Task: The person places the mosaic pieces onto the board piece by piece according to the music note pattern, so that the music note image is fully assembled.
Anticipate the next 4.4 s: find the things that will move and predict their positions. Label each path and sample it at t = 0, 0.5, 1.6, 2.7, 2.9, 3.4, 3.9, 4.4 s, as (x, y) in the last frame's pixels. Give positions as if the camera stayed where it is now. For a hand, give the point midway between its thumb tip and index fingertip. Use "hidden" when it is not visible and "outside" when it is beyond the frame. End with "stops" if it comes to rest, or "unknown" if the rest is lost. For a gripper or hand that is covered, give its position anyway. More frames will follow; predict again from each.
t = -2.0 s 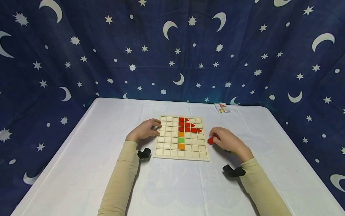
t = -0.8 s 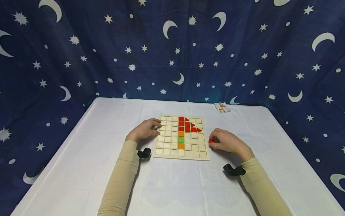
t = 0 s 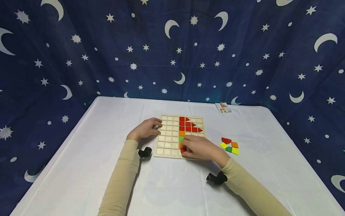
red quarter-circle tile: (229, 141) (229, 141) (229, 141) (227, 141) (221, 138) (217, 135) (214, 136) (210, 137)
right hand: (185, 153) (184, 154) (184, 153) (227, 141) (223, 141) (219, 141) (215, 139) (212, 138)

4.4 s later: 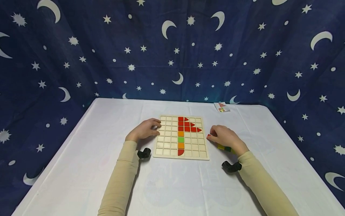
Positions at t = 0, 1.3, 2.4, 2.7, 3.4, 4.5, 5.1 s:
red quarter-circle tile: (209, 136) (212, 133) (177, 136) (175, 137) stops
red quarter-circle tile: (221, 140) (221, 140) (221, 140) (221, 140) (221, 140) (219, 140) (214, 136)
right hand: (211, 138) (211, 135) (177, 139) (174, 140) (174, 141) (221, 143) (216, 135)

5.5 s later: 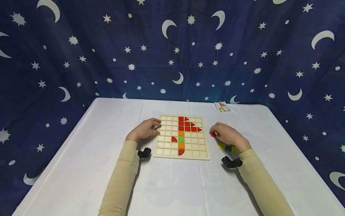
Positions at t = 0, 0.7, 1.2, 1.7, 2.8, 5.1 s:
red quarter-circle tile: (213, 134) (212, 133) (214, 135) (212, 133) (168, 139) (168, 139)
right hand: (214, 136) (212, 135) (216, 135) (213, 134) (169, 140) (229, 146)

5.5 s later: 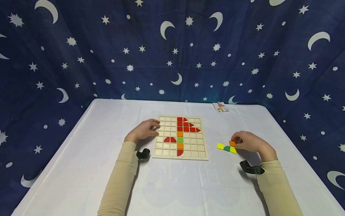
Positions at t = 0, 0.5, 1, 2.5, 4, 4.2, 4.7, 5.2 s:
orange square tile: (232, 143) (231, 142) (230, 141) (167, 146) stops
yellow square tile: (220, 146) (220, 146) (220, 146) (220, 146) (220, 146) (220, 146) (221, 146) (217, 139)
right hand: (235, 146) (233, 145) (232, 142) (168, 146) (217, 146) (222, 148) (224, 149) (220, 141)

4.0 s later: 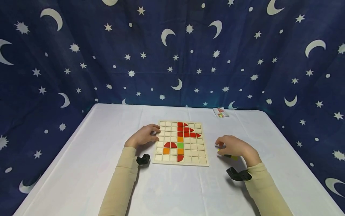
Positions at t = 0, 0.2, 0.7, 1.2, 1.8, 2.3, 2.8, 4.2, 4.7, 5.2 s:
yellow square tile: (220, 151) (221, 151) (221, 151) (218, 145) (217, 143) (215, 141) (206, 141) (173, 151) stops
right hand: (218, 152) (222, 153) (225, 155) (221, 147) (218, 144) (217, 142) (208, 143) (174, 153) (175, 152) (209, 149)

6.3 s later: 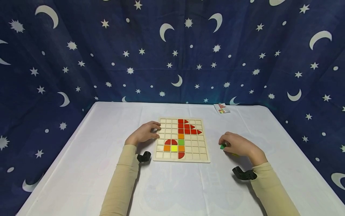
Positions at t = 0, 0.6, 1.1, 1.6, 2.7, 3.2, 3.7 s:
dark green quarter-circle tile: (223, 147) (222, 148) (221, 145) (219, 148) (169, 153) (167, 155) (166, 154)
right hand: (224, 149) (225, 150) (223, 147) (221, 151) (173, 155) (169, 157) (167, 155)

